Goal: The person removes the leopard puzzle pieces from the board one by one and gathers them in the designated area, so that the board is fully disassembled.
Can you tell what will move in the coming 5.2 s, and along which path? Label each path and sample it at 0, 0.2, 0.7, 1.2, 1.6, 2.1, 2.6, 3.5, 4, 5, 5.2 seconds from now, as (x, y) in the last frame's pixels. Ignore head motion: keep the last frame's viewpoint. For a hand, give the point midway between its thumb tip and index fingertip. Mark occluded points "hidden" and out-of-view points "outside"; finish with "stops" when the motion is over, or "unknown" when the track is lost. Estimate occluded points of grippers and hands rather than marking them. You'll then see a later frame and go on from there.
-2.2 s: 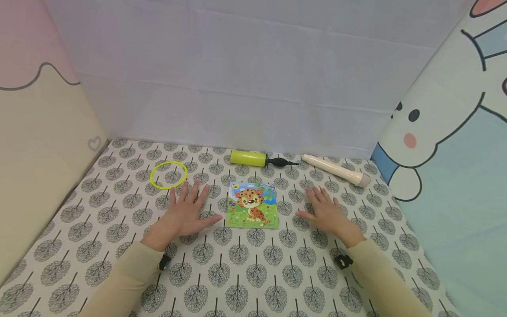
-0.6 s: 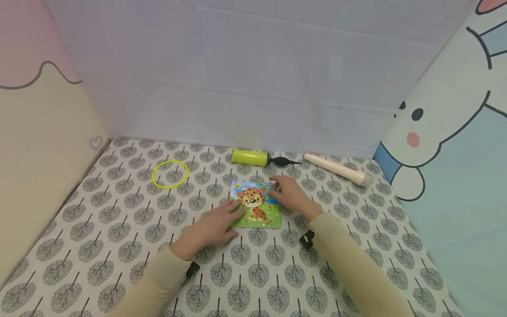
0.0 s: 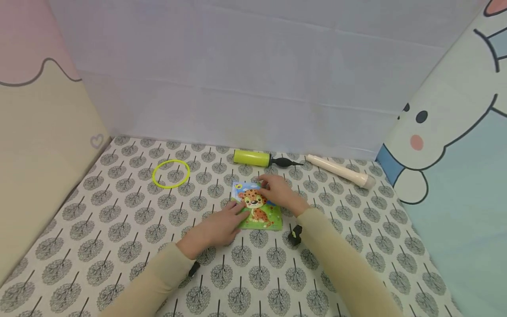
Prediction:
puzzle piece with sun and leopard ear: (242, 190) (242, 190) (242, 190) (242, 190) (242, 190) (240, 189) (241, 189) (243, 189) (260, 186) (286, 192) (285, 192)
left hand: (245, 221) (247, 220) (254, 229) stops
right hand: (254, 185) (250, 185) (243, 187) (238, 190) (238, 190) (237, 190) (238, 189) (239, 183) (256, 177) (281, 184) (280, 184)

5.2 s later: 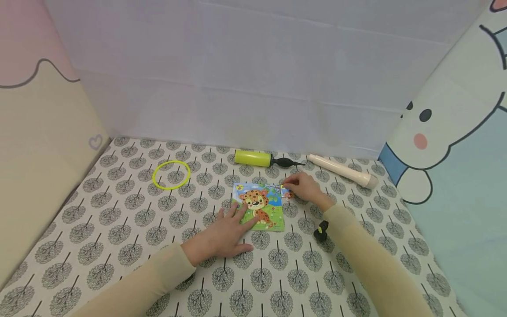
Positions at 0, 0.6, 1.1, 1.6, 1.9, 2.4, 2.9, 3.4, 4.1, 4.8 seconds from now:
puzzle piece with spotted leopard forehead: (257, 193) (257, 193) (257, 193) (257, 193) (257, 193) (257, 193) (255, 194) (255, 193) (255, 192) (280, 191)
right hand: (282, 185) (277, 183) (263, 185) (253, 189) (251, 190) (251, 190) (249, 189) (248, 187) (250, 185) (275, 183)

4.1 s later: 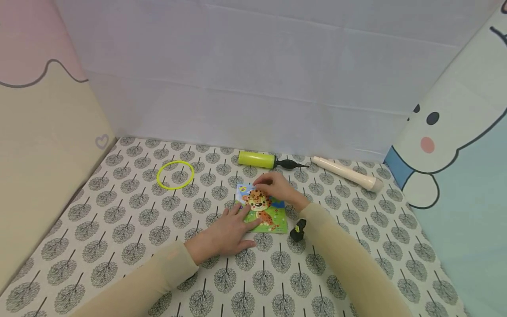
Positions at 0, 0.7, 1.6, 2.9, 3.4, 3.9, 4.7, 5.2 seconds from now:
puzzle piece with spotted leopard forehead: (258, 194) (283, 192) (309, 196) hidden (313, 194) stops
right hand: (253, 186) (279, 185) (303, 188) (279, 188) (265, 196) (265, 197) (264, 198) (262, 194)

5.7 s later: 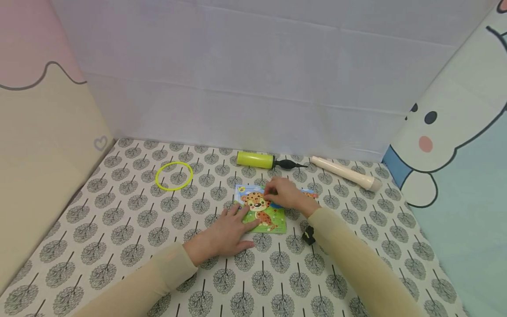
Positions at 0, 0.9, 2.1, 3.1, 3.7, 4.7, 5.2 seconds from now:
puzzle piece with blue sky and green leaves: hidden (272, 194) (272, 193) (277, 193) (312, 194) (328, 199) (327, 200)
right hand: (263, 199) (263, 199) (262, 196) (270, 185) (303, 184) (318, 189) (316, 190)

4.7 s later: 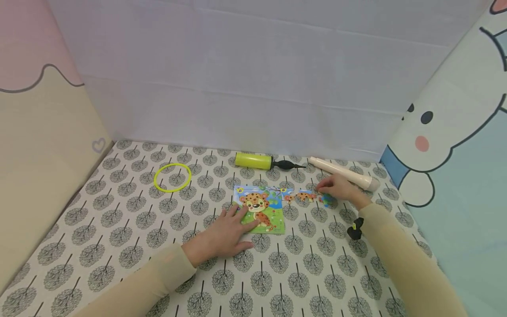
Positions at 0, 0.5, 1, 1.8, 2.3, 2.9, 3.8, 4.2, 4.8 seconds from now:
right hand: (316, 189) (315, 190) (309, 186) (271, 191) (264, 193) (256, 193) (244, 199) (242, 201) (240, 202)

